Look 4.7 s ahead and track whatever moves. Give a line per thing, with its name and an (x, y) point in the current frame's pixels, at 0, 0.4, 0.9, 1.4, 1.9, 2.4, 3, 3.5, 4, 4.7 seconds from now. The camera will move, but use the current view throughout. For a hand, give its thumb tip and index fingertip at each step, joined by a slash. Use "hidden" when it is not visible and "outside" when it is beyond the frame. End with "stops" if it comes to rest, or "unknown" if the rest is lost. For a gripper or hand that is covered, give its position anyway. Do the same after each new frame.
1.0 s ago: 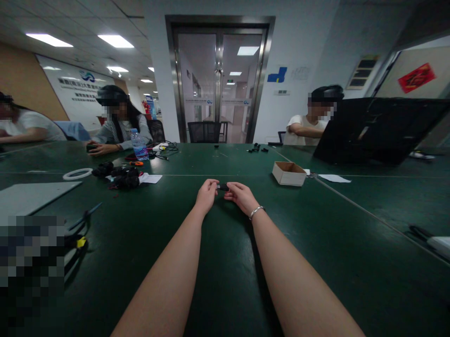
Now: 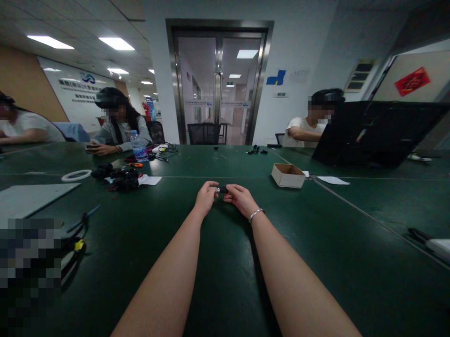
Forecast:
left hand: (215, 188)/(218, 185) (214, 186)/(219, 186) (215, 187)/(220, 186) (216, 188)/(220, 186) (216, 187)/(219, 184) (216, 187)/(221, 185) (217, 188)/(221, 186) (218, 183)/(219, 196) (220, 188)/(222, 187) (219, 186)/(219, 190)

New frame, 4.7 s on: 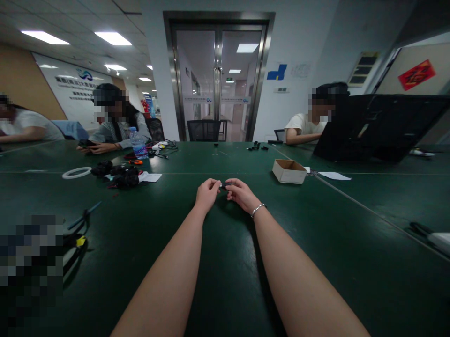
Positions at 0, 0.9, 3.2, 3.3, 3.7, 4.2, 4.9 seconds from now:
small black component with silver tip: (224, 186) (224, 186) (260, 200) (229, 194) (220, 192) stops
right hand: (225, 187)/(227, 182) (225, 185)/(227, 182) (254, 207)/(253, 202) (226, 201)/(225, 197) (218, 200)/(218, 191) (218, 196)/(218, 190) (221, 192)/(220, 187)

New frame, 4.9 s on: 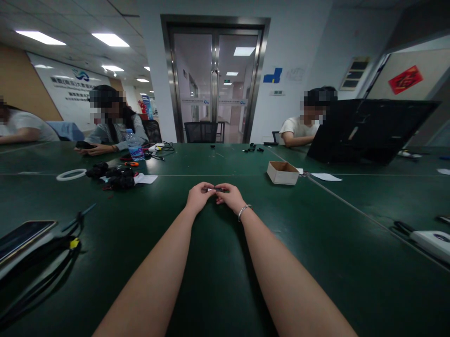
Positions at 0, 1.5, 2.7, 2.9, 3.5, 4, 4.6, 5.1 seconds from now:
right hand: (216, 194)/(215, 188) (219, 190)/(220, 184) (219, 184)/(221, 184) stops

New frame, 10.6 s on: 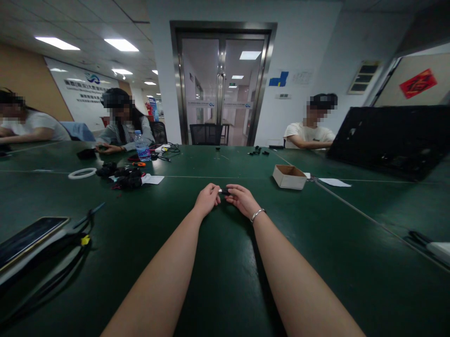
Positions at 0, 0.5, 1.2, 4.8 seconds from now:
left hand: (219, 187)/(220, 192) (219, 185)/(218, 192) (227, 192)/(218, 197) (218, 186)/(216, 188)
right hand: (228, 191)/(228, 187) (222, 202)/(221, 190) (220, 206)/(217, 196) unknown

